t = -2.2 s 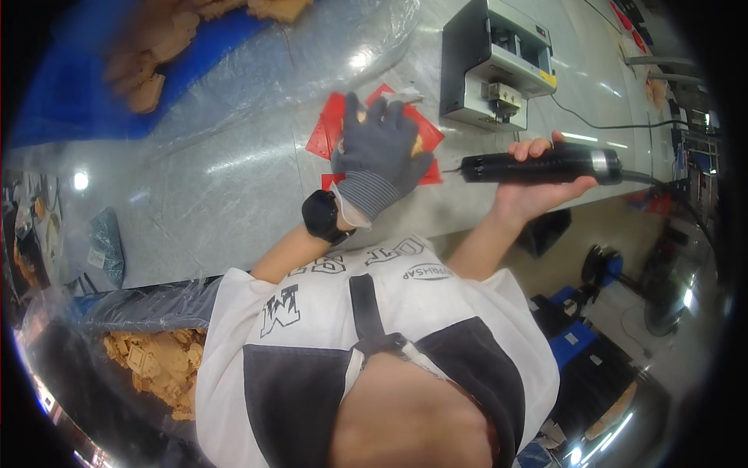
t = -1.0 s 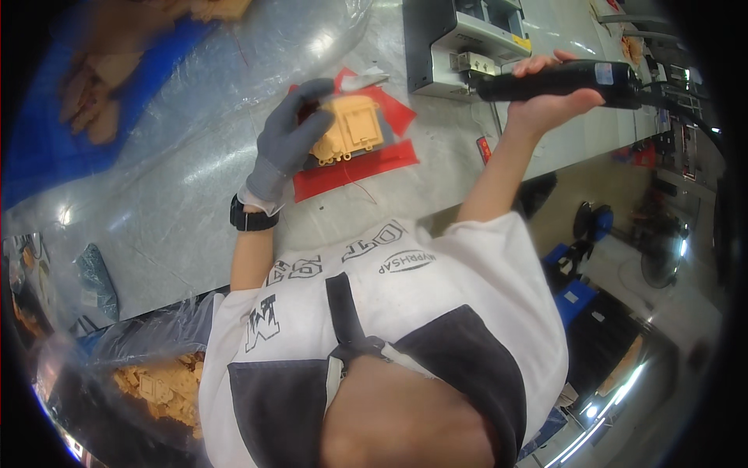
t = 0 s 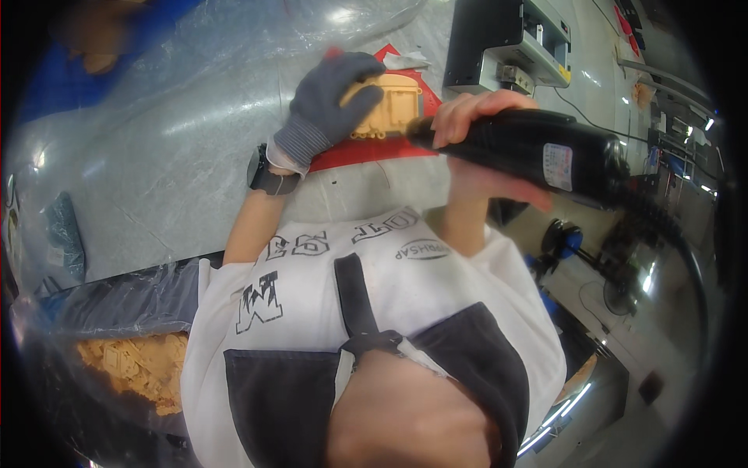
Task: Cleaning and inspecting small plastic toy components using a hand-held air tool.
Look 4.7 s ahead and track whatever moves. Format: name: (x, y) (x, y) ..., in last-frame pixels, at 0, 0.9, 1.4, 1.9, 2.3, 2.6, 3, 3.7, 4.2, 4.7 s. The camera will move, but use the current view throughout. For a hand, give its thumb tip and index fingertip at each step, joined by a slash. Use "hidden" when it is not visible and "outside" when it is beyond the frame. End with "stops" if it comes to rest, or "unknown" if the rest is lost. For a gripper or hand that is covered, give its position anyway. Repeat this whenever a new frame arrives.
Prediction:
black corded electric screwdriver: (520, 150) (593, 111) (592, 124) (525, 180) (487, 154) (474, 147) (522, 154) (564, 160) (509, 56) (483, 44)
left hand: (369, 91)/(374, 69) (367, 90)/(369, 70) (366, 88)/(370, 71) (367, 83)/(373, 67) (369, 86)/(374, 69) (370, 85)/(374, 68) (367, 86)/(370, 68) (349, 79)/(351, 70) (331, 68)/(330, 61) (334, 73)/(332, 64)
right hand: (548, 236)/(485, 107) (626, 153)/(588, 89) (623, 168)/(595, 92) (566, 261)/(521, 130) (529, 238)/(448, 108) (517, 242)/(430, 112) (568, 223)/(514, 112) (601, 226)/(577, 106) (581, 132)/(471, 11) (564, 115)/(440, 14)

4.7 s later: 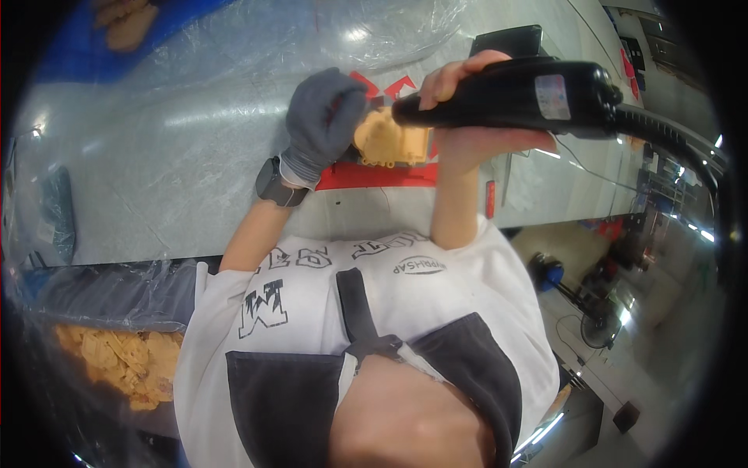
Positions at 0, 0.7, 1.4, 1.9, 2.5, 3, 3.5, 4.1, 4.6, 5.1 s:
black corded electric screwdriver: (505, 98) (557, 204) (540, 191) (539, 194) (547, 215) (539, 213) (537, 210) (587, 210) (567, 200) (531, 193)
orange plastic toy housing: (131, 29) (131, 29) (131, 28) (139, 9) (344, 122) (425, 125) (395, 144) (407, 140) (401, 137) (397, 136)
left hand: (358, 97)/(357, 88) (382, 126)/(363, 111) (146, 36)/(118, 27) outside (330, 78)/(350, 74) (450, 115)/(434, 91) (431, 124)/(429, 108) (435, 112)/(437, 102) (396, 110)/(402, 99) (392, 111)/(399, 98)
right hand: (564, 168)/(473, 65) (591, 251)/(580, 179) (582, 224)/(558, 163) (565, 220)/(545, 170) (572, 243)/(555, 192) (576, 246)/(554, 189) (577, 244)/(554, 186) (607, 262)/(604, 188) (598, 248)/(585, 165) (557, 262)/(523, 151)

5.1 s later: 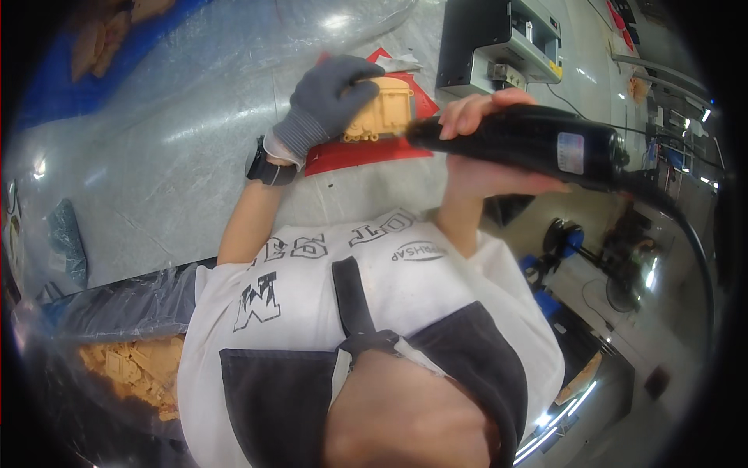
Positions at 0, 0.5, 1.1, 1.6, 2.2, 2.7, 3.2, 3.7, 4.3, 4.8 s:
black corded electric screwdriver: (520, 140) (512, 140) (579, 103) (503, 168) (466, 143) (499, 138) (579, 99) (519, 81) (475, 34) (474, 35)
left hand: (365, 85)/(371, 71) (373, 87)/(376, 73) (363, 83)/(370, 72) (363, 80)/(370, 66) (368, 82)/(373, 71) (360, 84)/(366, 67) (359, 81)/(364, 62) (353, 70)/(364, 56) (356, 75)/(364, 59) (357, 79)/(363, 63)
right hand: (564, 216)/(500, 95) (552, 215)/(475, 97) (624, 146)/(585, 78) (552, 248)/(486, 106) (524, 224)/(422, 98) (557, 210)/(474, 94) (622, 139)/(579, 80) (586, 144)/(499, 22) (551, 98)/(432, 5) (558, 94)/outside

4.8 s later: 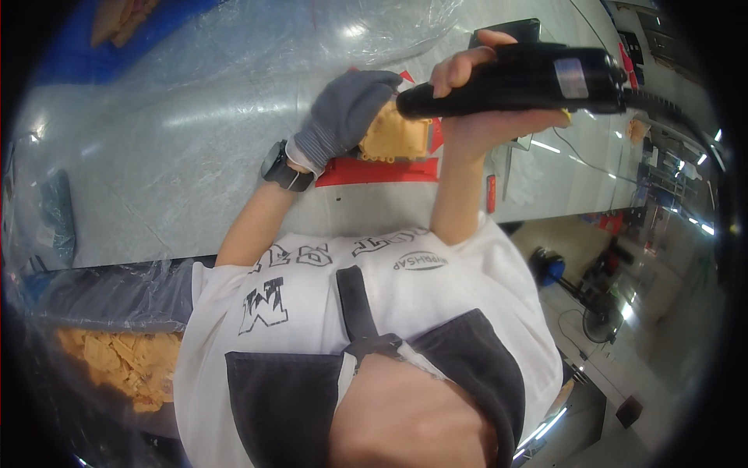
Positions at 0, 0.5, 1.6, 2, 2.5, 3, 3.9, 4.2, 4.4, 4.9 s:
black corded electric screwdriver: (511, 84) (504, 91) (569, 199) (559, 185) (559, 199) (547, 197) (542, 200) (542, 198) (544, 200) (593, 184)
orange plastic toy housing: (394, 132) (393, 133) (168, 246) hidden hidden hidden hidden hidden hidden hidden
orange plastic toy housing: hidden hidden hidden (113, 15) (121, 2) (391, 112) (403, 140) (395, 141) (401, 130) (411, 134)
left hand: (383, 99)/(391, 84) (385, 98)/(392, 84) (188, 213)/(194, 186) (137, 20)/(99, 15) outside (438, 124)/(433, 104) (391, 132)/(404, 95) (391, 130)/(400, 103) (396, 117)/(406, 91) (397, 125)/(394, 90)
right hand: (572, 150)/(480, 39) (567, 160)/(470, 48) (604, 238)/(594, 178) (602, 223)/(583, 157) (596, 233)/(580, 173) (587, 233)/(569, 174) (582, 235)/(563, 178) (582, 232)/(560, 175) (584, 234)/(564, 178) (620, 238)/(614, 165)

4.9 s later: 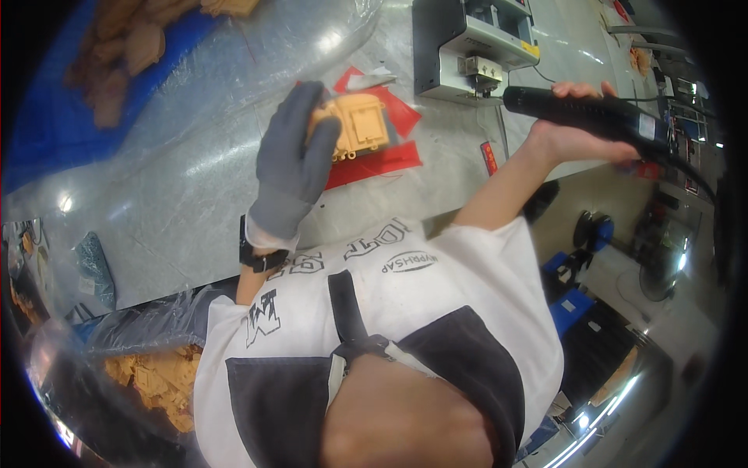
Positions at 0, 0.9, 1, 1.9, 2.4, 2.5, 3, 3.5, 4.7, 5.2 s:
black corded electric screwdriver: (584, 116) (579, 118) (573, 132) (343, 163) (324, 158) (333, 155) (589, 111) (538, 145) (455, 122) (582, 119)
left hand: (329, 123)/(317, 92) (385, 128)/(375, 73) (387, 130)/(363, 61) (89, 141)/outside (117, 78)/(203, 8) (135, 62)/(187, 103) (263, 89)/(275, 68) (301, 88)/(303, 81) (298, 88)/(299, 98) (295, 97)/(298, 112)
right hand: (636, 172)/(601, 85) (633, 169)/(592, 85) (628, 188)/(592, 95) (280, 198)/(297, 156) (279, 197)/(282, 159) (286, 197)/(290, 156) (585, 89)/(601, 76) (524, 131)/(553, 96) (397, 122)/(422, 88) (577, 92)/(597, 80)

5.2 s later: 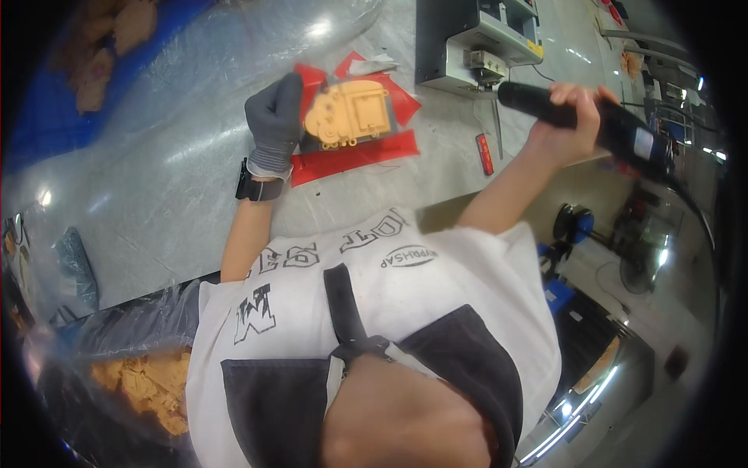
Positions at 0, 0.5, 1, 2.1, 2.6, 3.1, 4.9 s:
black corded electric screwdriver: (584, 121) (525, 160) (431, 120) (568, 80) (479, 80) (430, 36) (547, 146)
left hand: (296, 80)/(296, 96) (295, 72)/(286, 96) (303, 71)/(303, 90) (321, 88)/(311, 88) (313, 77)/(312, 80) (296, 79)/(303, 79) (102, 57)/(93, 60)
right hand: (583, 96)/(601, 86) (507, 161)/(536, 114) (353, 128)/(381, 83) (554, 58)/(574, 52) (440, 76)/(456, 21) (380, 41)/outside (557, 132)/(565, 108)

